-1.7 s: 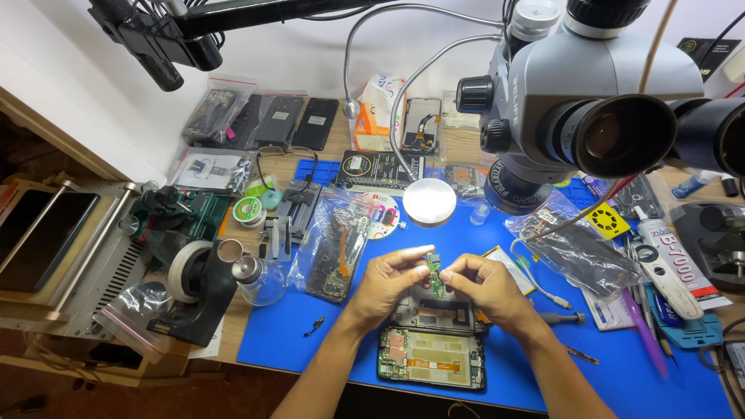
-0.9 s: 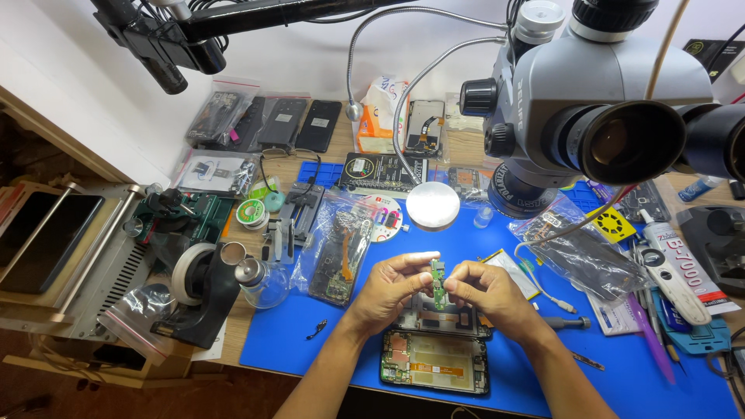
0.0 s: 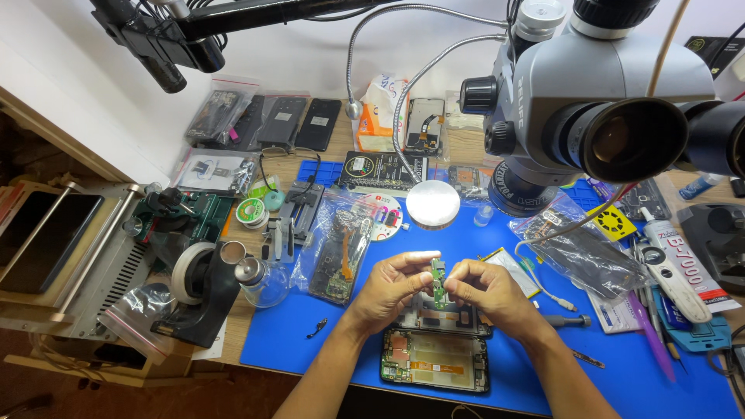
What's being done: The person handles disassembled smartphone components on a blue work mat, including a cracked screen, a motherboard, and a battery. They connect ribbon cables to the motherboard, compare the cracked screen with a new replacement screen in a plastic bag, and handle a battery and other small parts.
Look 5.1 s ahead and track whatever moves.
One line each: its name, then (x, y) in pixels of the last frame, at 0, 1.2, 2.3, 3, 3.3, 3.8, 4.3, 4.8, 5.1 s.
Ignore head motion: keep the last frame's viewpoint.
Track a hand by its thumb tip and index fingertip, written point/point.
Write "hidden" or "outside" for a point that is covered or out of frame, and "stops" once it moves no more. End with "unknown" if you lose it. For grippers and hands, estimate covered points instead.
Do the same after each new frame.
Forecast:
small green charging board: (439, 283) (417, 258) (442, 281) (472, 290) (466, 303) stops
left hand: (429, 278)/(434, 255) (410, 256)/(410, 233) (438, 290)/(440, 266) (402, 376)/(391, 327) (396, 390)/(393, 330) (407, 379)/(398, 320) (388, 310)/(394, 294) (385, 305)/(386, 279) (388, 308)/(389, 279)
right hand: (445, 283)/(447, 293) (503, 323)/(501, 324) (441, 296)/(441, 262) (472, 306)/(468, 270) (467, 330)/(463, 296) (480, 321)/(478, 300) (494, 314)/(490, 305) (502, 308)/(496, 297) (482, 305)/(486, 284)

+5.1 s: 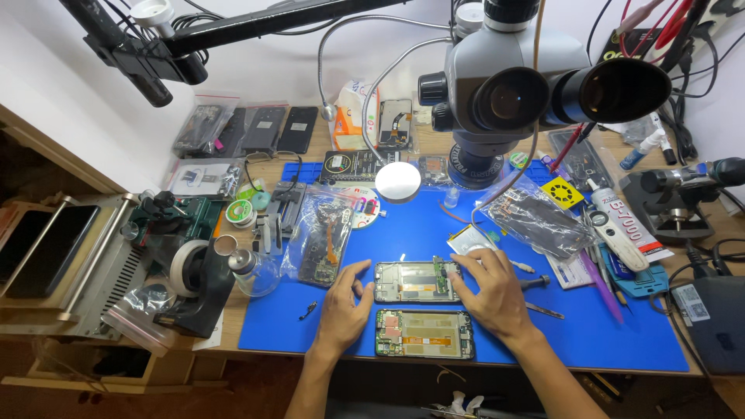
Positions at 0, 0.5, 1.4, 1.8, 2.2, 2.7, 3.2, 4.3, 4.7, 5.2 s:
small green charging board: (440, 277) (454, 243) hidden hidden hidden hidden hidden hidden hidden hidden
cracked phone screen assembly: (419, 282) (419, 282) (422, 248) (423, 243) (422, 243) (421, 246) stops
left hand: (370, 286)/(369, 261) (367, 284)/(368, 261) (365, 235)/(376, 220) (378, 228)/(378, 212) (378, 232)/(377, 216) (377, 234)/(378, 217) (376, 233)/(377, 215) (376, 236)/(378, 229) stops
right hand: (452, 274)/(454, 256) (452, 252)/(452, 231) (440, 236)/(419, 251) (447, 225)/(416, 242) (445, 232)/(416, 243) (445, 234)/(416, 244) (440, 234)/(410, 243) stops

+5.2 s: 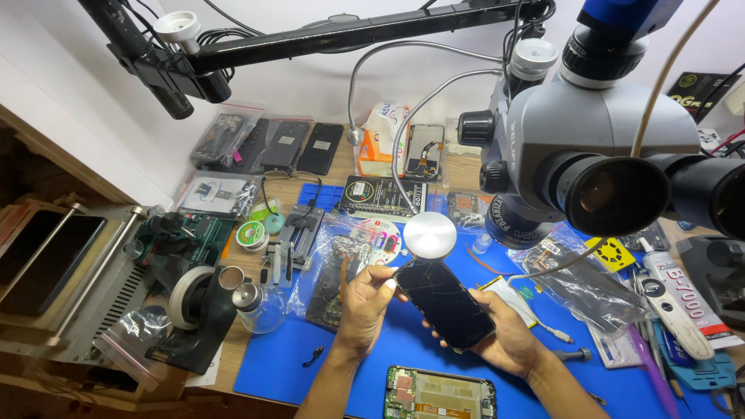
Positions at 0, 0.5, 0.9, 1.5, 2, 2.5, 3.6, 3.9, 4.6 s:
cracked phone screen assembly: (443, 304) (445, 305) (444, 305) (439, 294) (426, 327) stops
phone frame with orange ribbon cable: (440, 396) (440, 396) (440, 396) (440, 396) (440, 396) (440, 396) (436, 404) (436, 404) (437, 413)
left hand: (393, 282)/(395, 273) (391, 282)/(394, 273) (392, 282)/(394, 273) (374, 284)/(375, 265) (371, 288)/(374, 277) (379, 307)/(387, 297) (404, 379)/(399, 355) (410, 372)/(398, 351) (404, 364)/(398, 348)
right hand: (467, 292)/(431, 299) (469, 293)/(429, 305) (468, 293)/(430, 305) (461, 309)/(446, 300) (435, 358)/(431, 327) (479, 373)/(473, 363) outside/(457, 369) outside/(453, 371) outside/(453, 371)

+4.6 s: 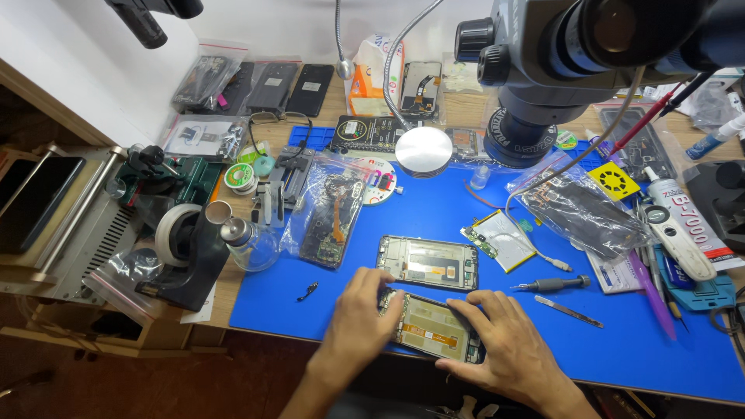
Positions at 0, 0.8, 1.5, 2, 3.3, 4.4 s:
phone frame with orange ribbon cable: (433, 328) (391, 336) stops
left hand: (401, 295)/(394, 281) (373, 293)/(386, 288) stops
right hand: (438, 365)/(451, 301) (398, 331)/(402, 332) (411, 332)/(386, 307) (396, 297)/(395, 313) (387, 298)/(396, 318) (383, 312)/(397, 330)

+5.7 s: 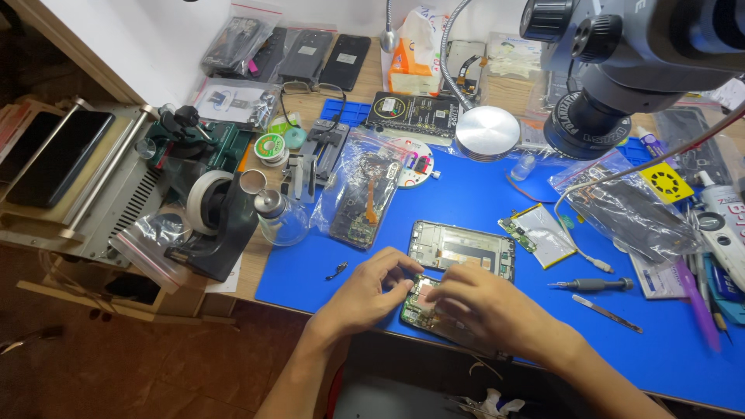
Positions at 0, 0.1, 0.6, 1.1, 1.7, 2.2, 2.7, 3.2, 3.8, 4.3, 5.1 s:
cracked phone screen assembly: (462, 250) (462, 250) (462, 250) (462, 250) (462, 250) (462, 250) (462, 250) (457, 252) (485, 220) (489, 221) (458, 217)
green motherboard with copper shield: (420, 301) (420, 301) (420, 301) (425, 292) (431, 290) (428, 306) (400, 253) (410, 222) (434, 167) (440, 170) (462, 186)
phone frame with orange ribbon cable: (454, 325) (454, 325) (454, 325) (466, 306) (464, 307) (458, 312) (465, 313) stops
left hand: (408, 282)/(421, 276) (407, 282)/(420, 276) (411, 284)/(423, 277) (441, 295)/(428, 269) (441, 295)/(435, 282) (440, 288)/(439, 272) (405, 233)/(404, 228) (414, 202)/(412, 193) (434, 141)/(443, 125) (455, 176)/(453, 158) (459, 186)/(461, 167)
right hand: (437, 309)/(427, 303) (431, 321)/(424, 310) (447, 320)/(447, 320) (459, 355)/(441, 320) (456, 357)/(441, 319) (455, 357)/(442, 320) (490, 293)/(483, 273) (469, 231)/(477, 232) (515, 200)/(504, 199) (516, 202)/(503, 194) (486, 220)/(482, 209)

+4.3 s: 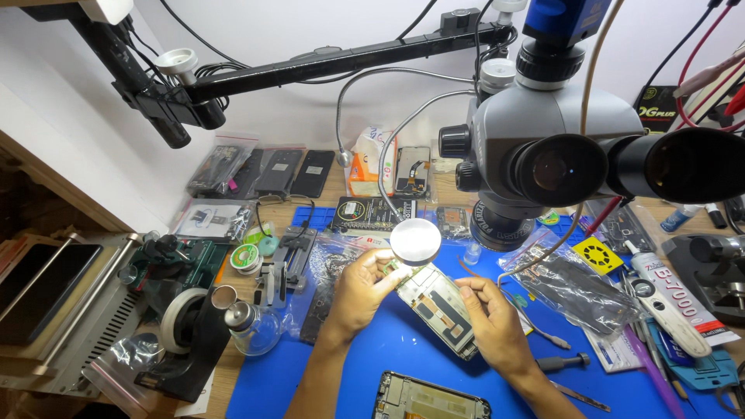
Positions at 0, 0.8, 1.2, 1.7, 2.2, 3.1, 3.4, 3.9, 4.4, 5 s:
cracked phone screen assembly: (445, 311) (417, 309) (415, 332) (424, 338) (422, 336) (420, 331) stops
green motherboard with copper shield: (392, 270) (413, 282) (424, 287) (442, 286) (441, 294) stops
left hand: (406, 273)/(403, 258) (412, 282)/(413, 263) (423, 300)/(430, 285) (432, 310)/(434, 295) (429, 309)/(436, 281) (427, 303)/(436, 277) stops
right hand: (464, 292)/(454, 284) (443, 309)/(439, 298) (447, 300)/(454, 280) (459, 290)/(457, 290) (458, 295)/(457, 291) (458, 295)/(461, 295) stops

